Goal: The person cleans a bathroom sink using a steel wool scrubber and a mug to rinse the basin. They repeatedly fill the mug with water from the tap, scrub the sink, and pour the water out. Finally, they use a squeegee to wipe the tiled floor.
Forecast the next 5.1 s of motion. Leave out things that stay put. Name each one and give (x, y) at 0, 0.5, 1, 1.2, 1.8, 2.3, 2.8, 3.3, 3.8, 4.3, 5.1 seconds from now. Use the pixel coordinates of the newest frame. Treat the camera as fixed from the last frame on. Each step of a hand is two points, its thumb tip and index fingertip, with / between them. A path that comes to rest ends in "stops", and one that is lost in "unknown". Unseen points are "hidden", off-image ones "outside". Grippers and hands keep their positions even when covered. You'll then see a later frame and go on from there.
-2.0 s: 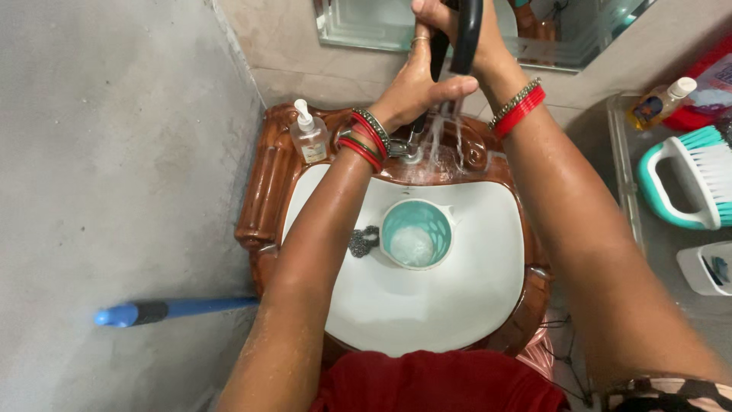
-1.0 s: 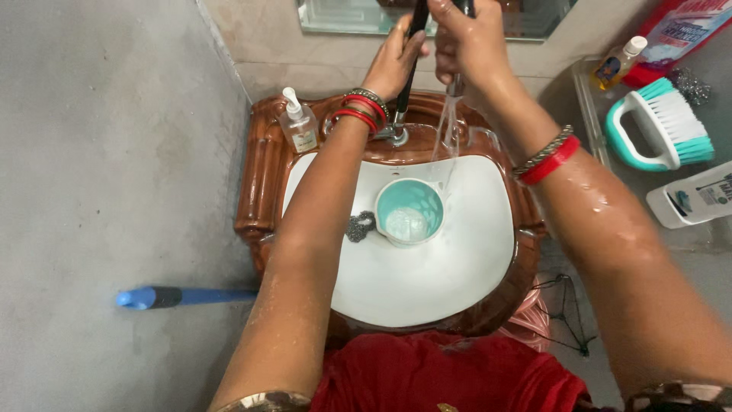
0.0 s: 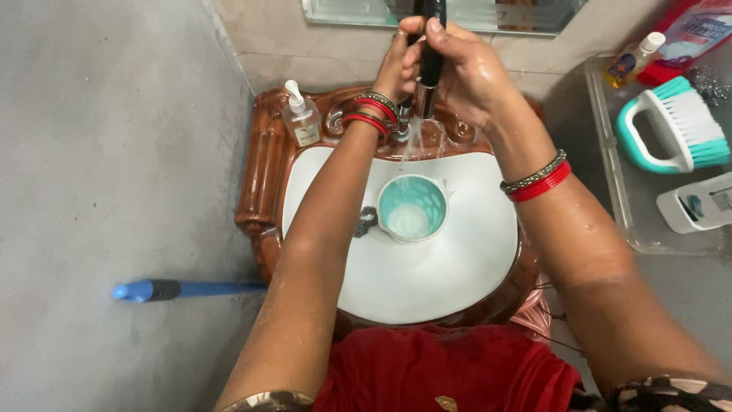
black flexible faucet spout: (433, 23) outside (421, 7) (428, 25) (452, 36) (489, 13) (463, 13) outside outside (492, 44) (487, 149)
left hand: (418, 34)/(424, 30) (417, 3)/outside outside (437, 1)/outside (444, 25)/(437, 8) (446, 28)/outside (461, 14)/outside (481, 28)/outside (480, 34)/outside (502, 48)/outside (403, 150)/(399, 134)
right hand: (438, 17)/(412, 30) (432, 21)/(444, 39) outside outside/(450, 0) (451, 12)/(451, 30) (461, 23)/(468, 32) (436, 36)/(453, 16) (436, 55)/(433, 12) (436, 50)/outside (447, 60)/outside (545, 129)/(516, 117)

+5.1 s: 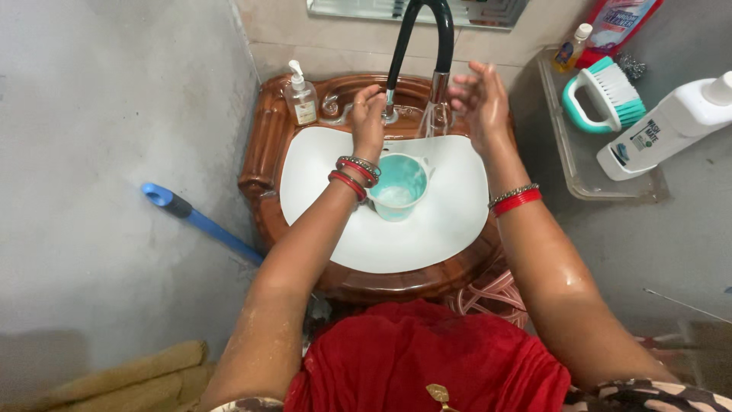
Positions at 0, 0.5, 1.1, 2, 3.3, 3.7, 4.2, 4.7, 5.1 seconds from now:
teal polka-dot plastic mug: (397, 185) (394, 186) (442, 210) (415, 139) (439, 185) (403, 181) (399, 179) stops
steel wool scrubber: (353, 189) (353, 189) (353, 189) (353, 189) (353, 189) (353, 189) (330, 221) (376, 223) (304, 218)
left hand: (381, 97)/(378, 88) (359, 183)/(360, 176) (343, 248)/(333, 254) (409, 285)/(399, 259) (402, 135)/(399, 142) (342, 197)/(349, 177) (346, 221)/(344, 217) (363, 230)/(350, 214) (317, 248)/(308, 226)
right hand: (488, 70)/(469, 68) (398, 220)/(396, 204) (410, 207)/(396, 200) (420, 157)/(414, 151) (435, 186)/(440, 177) (418, 203)/(419, 202) (408, 210)/(411, 202) (375, 220)/(377, 217) (313, 236)/(316, 216)

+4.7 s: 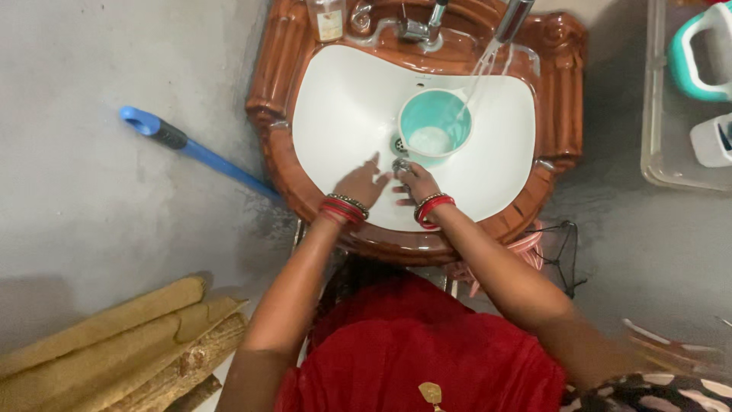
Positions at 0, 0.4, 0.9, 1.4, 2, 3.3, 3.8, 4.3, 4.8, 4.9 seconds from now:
teal polka-dot plastic mug: (435, 125) (435, 125) (435, 125) (447, 126) (464, 90) (295, 92) (274, 85) (303, 85) (407, 115) (425, 121)
steel wool scrubber: (401, 168) (318, 146) (377, 172) (455, 198) (492, 159) (470, 119) (380, 112) (396, 148) (412, 186) (415, 194)
left hand: (386, 175)/(374, 154) (332, 186)/(325, 160) (324, 187)/(323, 166) (442, 173)/(450, 147) (433, 131)/(451, 131) (364, 108)/(360, 107) (304, 149)/(292, 139) (330, 153)/(319, 148) (407, 149)/(407, 148) (412, 147)/(416, 149)
right hand: (401, 165)/(403, 161) (330, 169)/(336, 147) (380, 188)/(379, 163) (450, 207)/(448, 188) (475, 178)/(480, 154) (439, 152)/(466, 123) (377, 146)/(381, 118) (356, 190)/(348, 167) (382, 215)/(380, 189) (409, 215)/(403, 188)

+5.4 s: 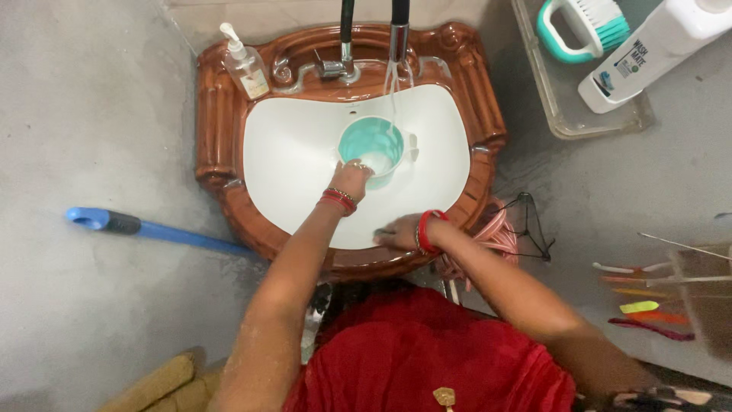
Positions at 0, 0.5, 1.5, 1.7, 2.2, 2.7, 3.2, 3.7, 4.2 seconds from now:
teal polka-dot plastic mug: (372, 150) (369, 154) (383, 160) stops
steel wool scrubber: (381, 237) (448, 204) (495, 170) (446, 228) (441, 208) (387, 267) (411, 240) (426, 246) (423, 235)
left hand: (361, 177)/(372, 172) (369, 189)/(374, 167) (413, 288)/(385, 244) (417, 283)/(391, 240) (387, 328)/(350, 300) (402, 382)/(358, 363) (397, 397)/(356, 370) (399, 223)/(379, 194) (332, 85)/(326, 81)
right hand: (384, 234)/(391, 228) (445, 207)/(440, 200) (499, 186)/(491, 169) (460, 232)/(458, 212) (448, 215)/(446, 196) (396, 275)/(383, 254) (412, 250)/(415, 227) (417, 243)/(423, 233) (414, 234)/(421, 228)

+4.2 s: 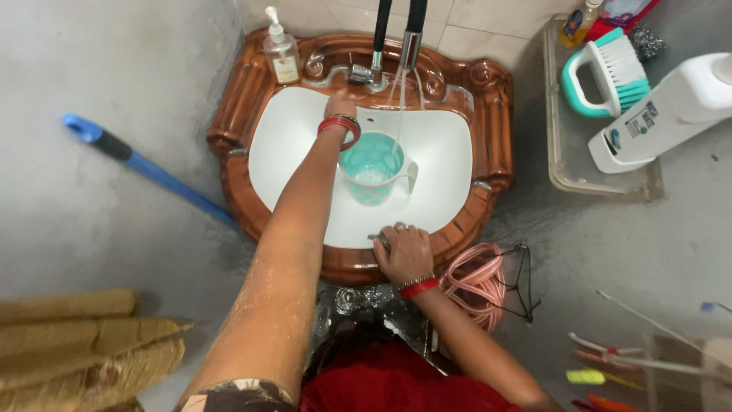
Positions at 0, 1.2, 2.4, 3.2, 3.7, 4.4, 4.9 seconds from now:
steel wool scrubber: (381, 239) (386, 237) (473, 119) (423, 116) hidden hidden hidden
blue long-handled floor squeegee: (154, 174) (154, 174) (154, 174) (154, 174) outside outside outside
left hand: (350, 91)/(347, 87) (358, 149)/(355, 162) (371, 276)/(362, 235) (322, 353)/(313, 312) outside outside outside
right hand: (375, 238)/(385, 236) (382, 240)/(390, 231) (465, 116)/(472, 111) (171, 178)/(176, 137) (239, 402)/(239, 371) outside outside

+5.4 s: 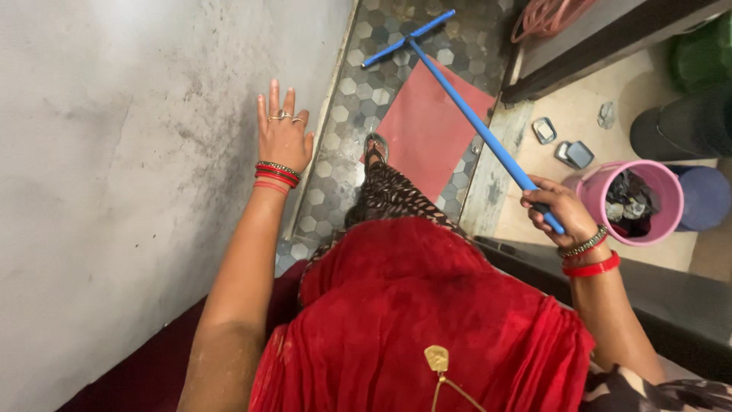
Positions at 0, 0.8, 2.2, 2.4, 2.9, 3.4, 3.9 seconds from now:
blue long-handled floor squeegee: (478, 128) (461, 188) (502, 161) (500, 104) (462, 195) (441, 98) (465, 136)
left hand: (311, 135)/(304, 112) (298, 146)/(296, 116) (419, 226)/(417, 203) (424, 234)/(421, 209) (456, 235)/(456, 192) (447, 233)/(441, 194) (446, 234)/(438, 197)
right hand: (529, 194)/(518, 181) (489, 292)/(488, 276) (523, 262)/(524, 255) (527, 181)/(527, 181) (503, 314)/(506, 295) (457, 185)/(459, 171) (506, 242)/(504, 224)

